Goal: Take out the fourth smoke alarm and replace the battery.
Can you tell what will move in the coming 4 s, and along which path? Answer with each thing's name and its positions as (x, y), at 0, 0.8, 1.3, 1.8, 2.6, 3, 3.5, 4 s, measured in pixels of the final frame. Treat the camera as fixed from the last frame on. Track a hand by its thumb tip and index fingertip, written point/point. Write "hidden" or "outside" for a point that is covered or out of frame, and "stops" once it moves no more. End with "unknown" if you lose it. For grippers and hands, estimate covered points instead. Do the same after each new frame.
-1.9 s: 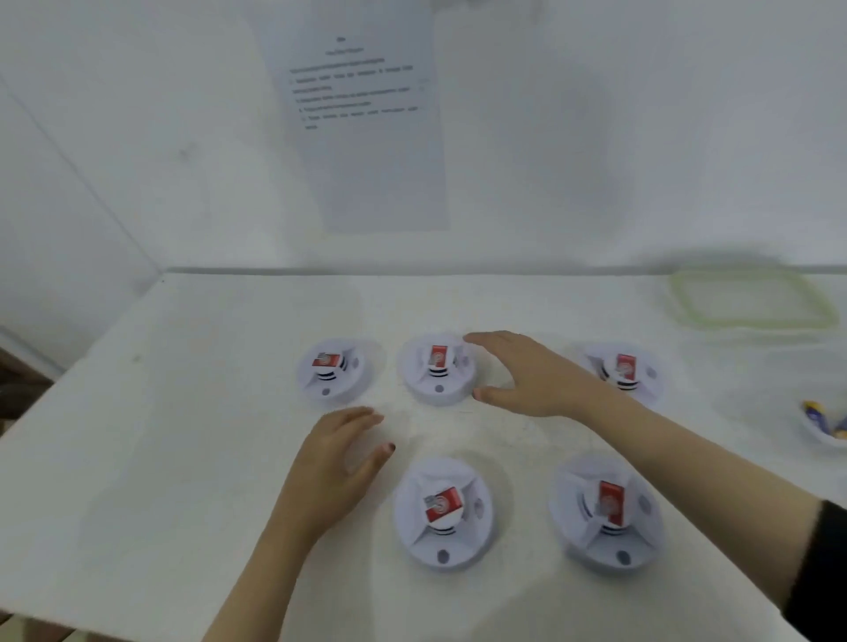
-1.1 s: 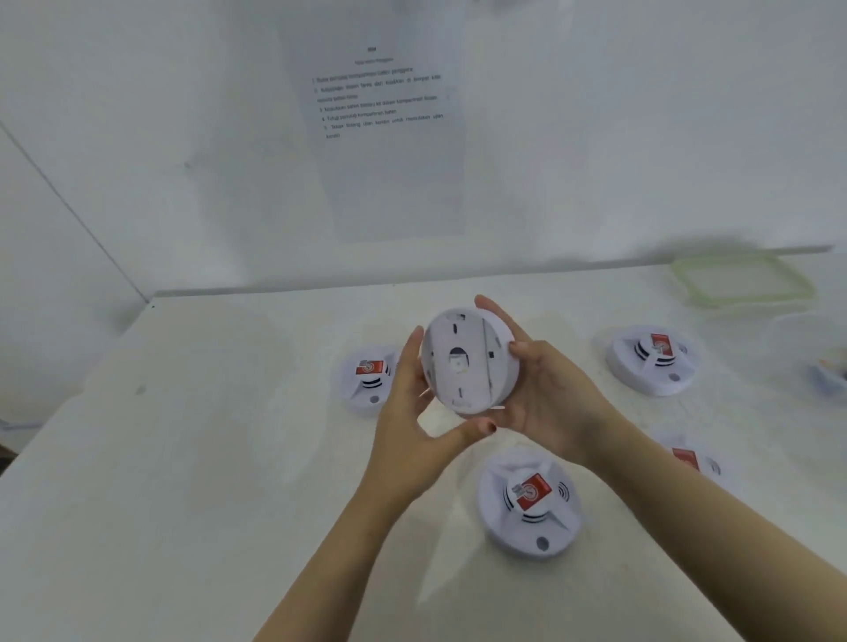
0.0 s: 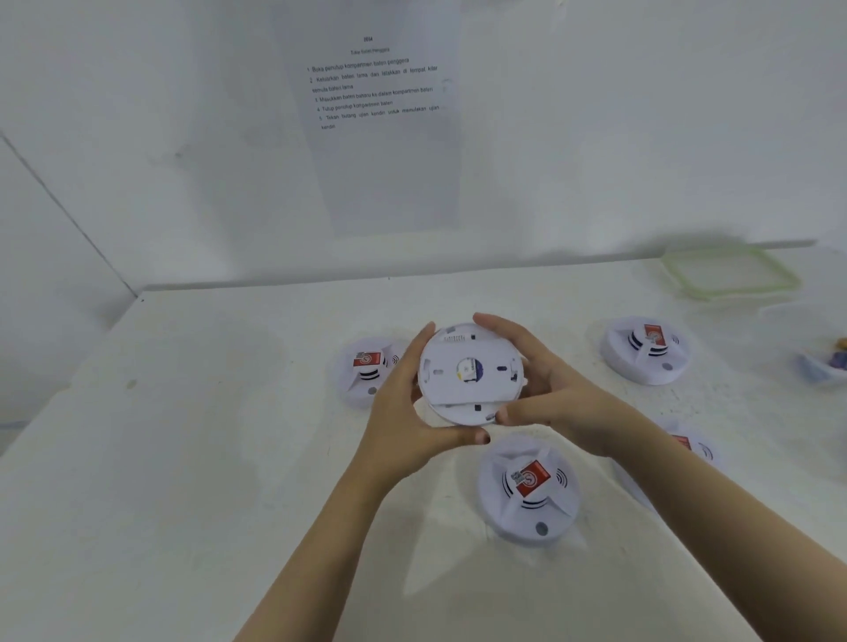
white round smoke alarm: (471, 373) (503, 377) (501, 378) (501, 378) (495, 376) (496, 376) (496, 373) (492, 367)
white mounting plate: (470, 371) (502, 373) (500, 375) (501, 375) (497, 373) (497, 372) (495, 369) (493, 363)
left hand: (484, 438)/(437, 328) (513, 421)/(492, 343) (508, 422)/(490, 352) (513, 419)/(482, 342) (505, 419)/(492, 350) (502, 422)/(489, 354) (517, 421)/(473, 327) (506, 410)/(489, 335)
right hand: (494, 416)/(476, 322) (514, 407)/(488, 351) (518, 406)/(483, 355) (513, 401)/(486, 342) (499, 399)/(471, 349) (499, 401)/(465, 351) (492, 397)/(471, 337) (488, 386)/(470, 335)

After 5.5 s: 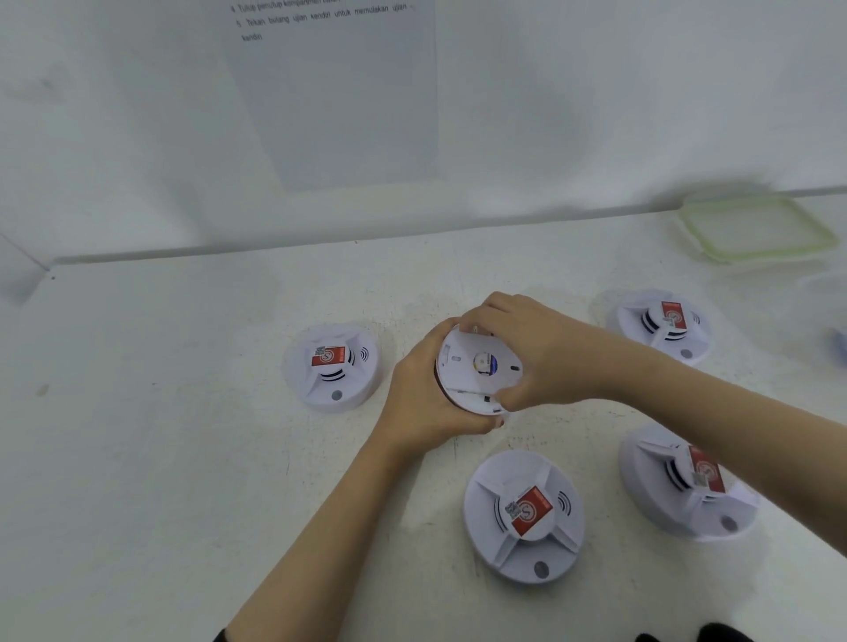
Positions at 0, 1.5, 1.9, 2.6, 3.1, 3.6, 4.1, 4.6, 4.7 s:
white round smoke alarm: (480, 369) (477, 372) (468, 378) (462, 353) (486, 351) (654, 342) outside outside outside
white mounting plate: (483, 364) (482, 366) (472, 382) (539, 337) (558, 358) stops
blue battery with yellow tip: hidden hidden hidden (489, 351) (516, 348) (687, 343) outside outside outside
blue battery with gold band: hidden hidden hidden (474, 350) (500, 348) (674, 343) outside outside outside
left hand: (498, 413)/(480, 328) (500, 417)/(480, 340) (492, 428)/(474, 351) (487, 401)/(456, 319) (515, 413)/(461, 315) (676, 412)/(642, 289) outside outside outside
right hand: (487, 395)/(454, 329) (495, 396)/(455, 337) (473, 421)/(434, 368) (542, 369)/(528, 306) (535, 361)/(514, 305) (689, 361)/(696, 313) outside outside outside

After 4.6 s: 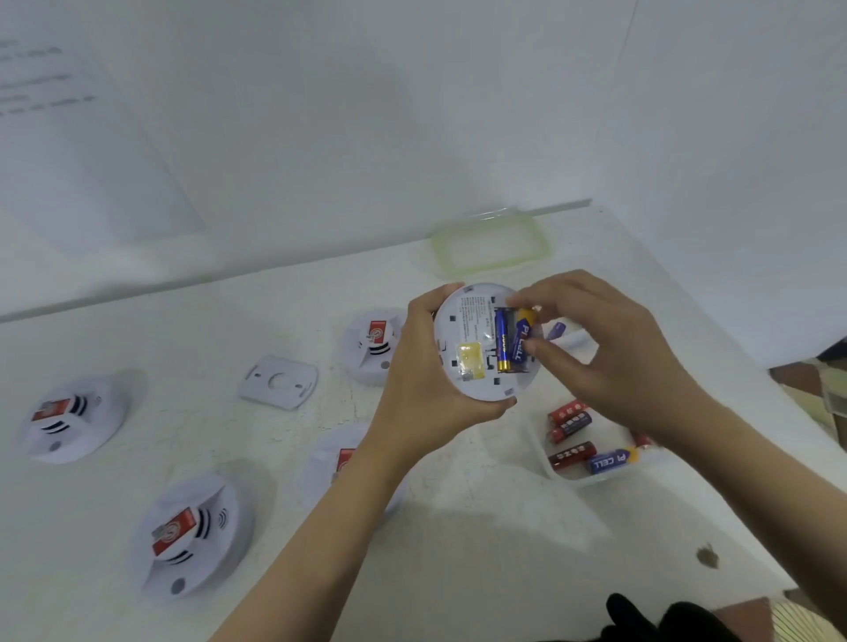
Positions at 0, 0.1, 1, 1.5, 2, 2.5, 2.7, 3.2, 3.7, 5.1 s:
white round smoke alarm: (487, 342) (504, 345) (566, 349) (575, 348) (581, 356) (579, 353) (580, 359) (583, 361) (571, 361) (527, 327)
blue battery with yellow tip: (524, 336) (533, 343) (613, 419) stops
blue battery with gold band: (502, 340) (517, 343) (567, 348) (578, 349) (579, 357) (575, 355) (576, 359) (578, 362) (572, 361) (583, 338)
left hand: (515, 398)/(464, 295) (528, 403)/(480, 300) (599, 404)/(555, 292) (605, 402)/(563, 294) (613, 410)/(574, 305) (616, 405)/(565, 300) (613, 411)/(565, 305) (614, 410)/(591, 309) (606, 413)/(558, 310) (565, 379)/(512, 281)
right hand: (531, 335)/(514, 303) (546, 344)/(524, 317) (584, 369)/(576, 282) (596, 377)/(581, 313) (590, 376)/(570, 295) (599, 380)/(580, 313) (600, 381)/(580, 315) (604, 360)/(584, 330) (592, 389)/(568, 323) (617, 338)/(578, 315)

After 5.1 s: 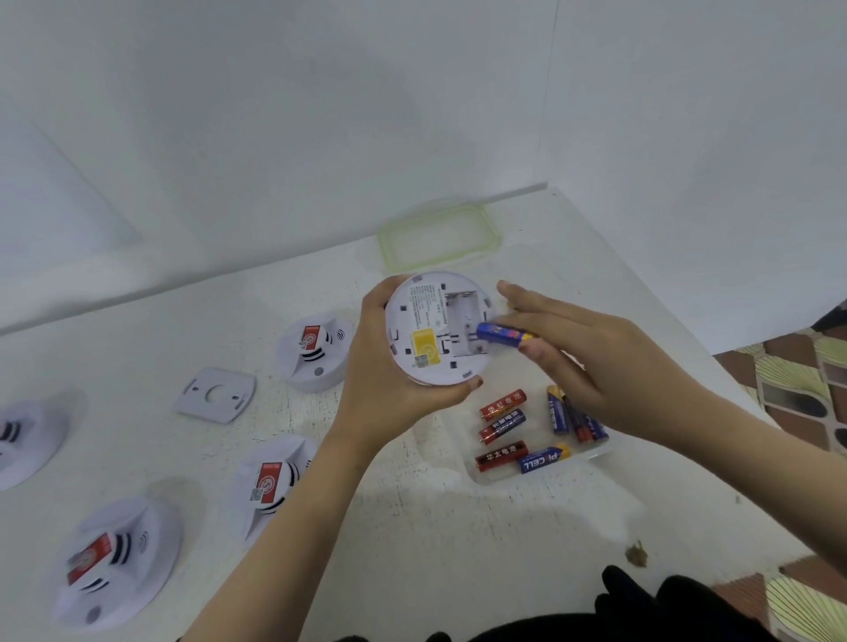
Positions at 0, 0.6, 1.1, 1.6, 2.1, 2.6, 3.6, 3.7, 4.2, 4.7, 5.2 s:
white round smoke alarm: (439, 328) (415, 304) (415, 294) (431, 289) (436, 282) (395, 261) (416, 289) (416, 288) (420, 290) stops
blue battery with gold band: (506, 335) (530, 429) stops
blue battery with yellow tip: hidden hidden hidden (463, 258) (464, 274) (426, 249) (442, 279) (442, 279) (446, 272) (459, 271) (453, 273)
blue battery with yellow tip: hidden (470, 325) (470, 325) (470, 325) (470, 325) (470, 325) (483, 295) (476, 265) (434, 285) stops
left hand: (483, 381)/(420, 281) (463, 347)/(388, 264) (454, 338)/(393, 258) (469, 330)/(405, 247) (479, 325)/(407, 236) (443, 300)/(360, 224) (456, 326)/(387, 249) (457, 326)/(386, 249) (462, 325)/(393, 245) (472, 332)/(399, 245) (470, 334)/(388, 252)
right hand: (522, 337)/(493, 312) (500, 282)/(485, 274) (511, 296)/(502, 298) (461, 235)/(465, 223) (464, 248)/(456, 250) (496, 231)/(468, 207) (474, 288)/(462, 281) (476, 260)/(472, 248) (448, 313)/(440, 303) (458, 303)/(436, 268) (445, 311)/(429, 276)

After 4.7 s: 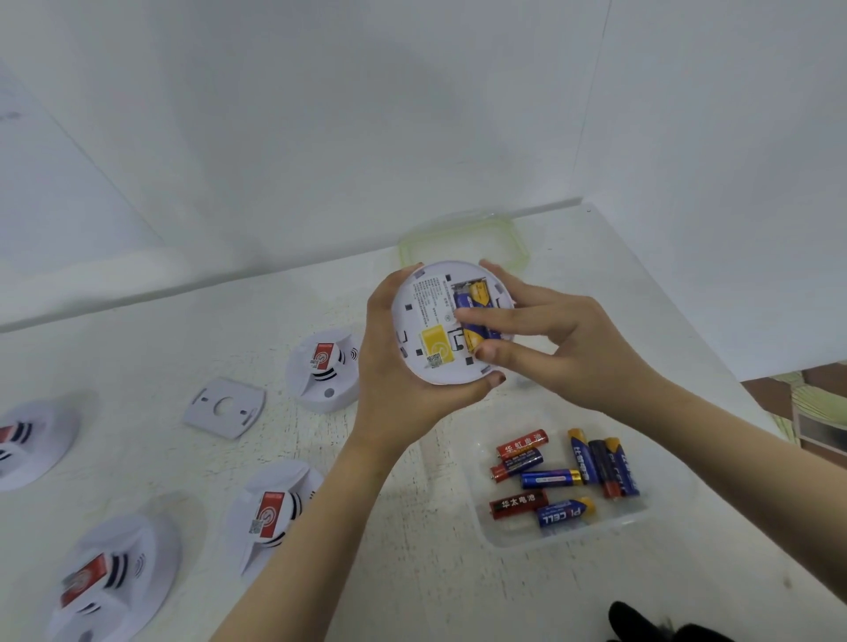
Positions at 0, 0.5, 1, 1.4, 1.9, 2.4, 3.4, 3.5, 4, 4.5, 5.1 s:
white round smoke alarm: (453, 322) (448, 328) (342, 368) (108, 453) (39, 458) (87, 449) (75, 450) (78, 450) (94, 445) stops
white mounting plate: (224, 406) (224, 406) (224, 406) (215, 409) (204, 413) (137, 409) (115, 436) (120, 435) (106, 440) (96, 442) (98, 443)
blue battery with yellow tip: (484, 304) (479, 308) (375, 342) (150, 429) (73, 441) (119, 450) hidden hidden hidden hidden hidden
blue battery with yellow tip: (468, 322) (462, 328) (337, 375) (78, 462) (10, 466) (63, 468) hidden hidden hidden hidden hidden
left hand: (495, 372)/(422, 275) (493, 376)/(408, 280) (409, 425)/(299, 320) (165, 510)/(80, 403) (66, 506)/(24, 417) (116, 498)/(74, 417) (101, 498)/(68, 413) (106, 497)/(70, 415) (117, 494)/(78, 418) (132, 489)/(85, 419) (133, 480)/(85, 417)
right hand: (482, 344)/(460, 301) (468, 352)/(452, 314) (373, 378)/(340, 348) (208, 370)/(161, 389) (196, 432)/(227, 406) (135, 444)/(138, 382) (119, 460)/(96, 403) (123, 459)/(100, 405) (86, 471)/(100, 409) (53, 482)/(123, 416) (50, 479)/(129, 422)

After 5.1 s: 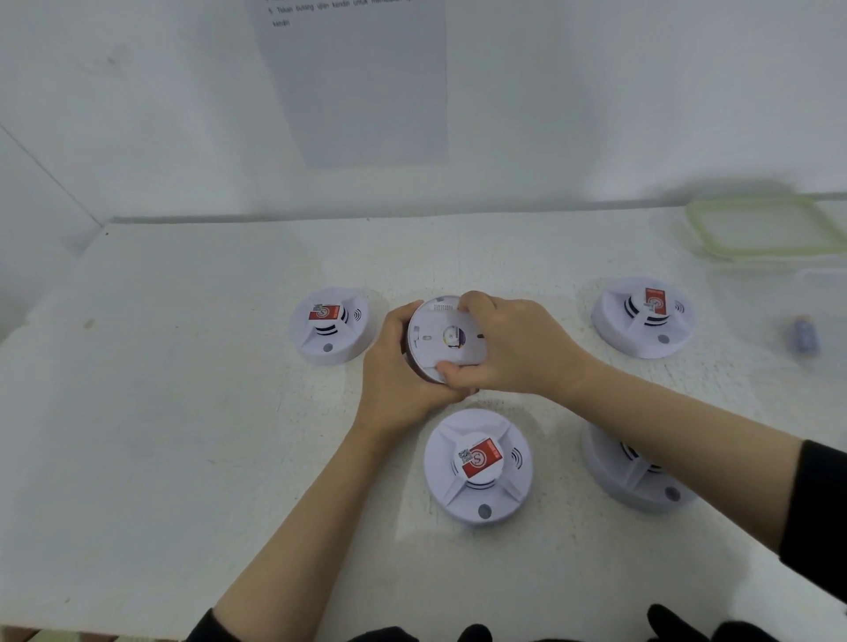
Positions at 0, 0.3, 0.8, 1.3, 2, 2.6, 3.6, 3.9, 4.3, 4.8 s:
white round smoke alarm: (447, 340) (449, 339) (459, 316) (453, 321) (455, 327) stops
left hand: (468, 380)/(425, 312) (467, 381)/(426, 308) (491, 365)/(412, 257) (479, 372)/(424, 288) (475, 369)/(444, 300) (477, 368)/(441, 295) (469, 374)/(428, 295) (462, 377)/(427, 294) (435, 343)/(421, 294) (433, 343)/(421, 294)
right hand: (437, 360)/(471, 324) (439, 355)/(461, 305) (453, 321)/(457, 264) (476, 338)/(462, 275) (461, 361)/(457, 289) (464, 361)/(458, 289) (476, 347)/(458, 283) stops

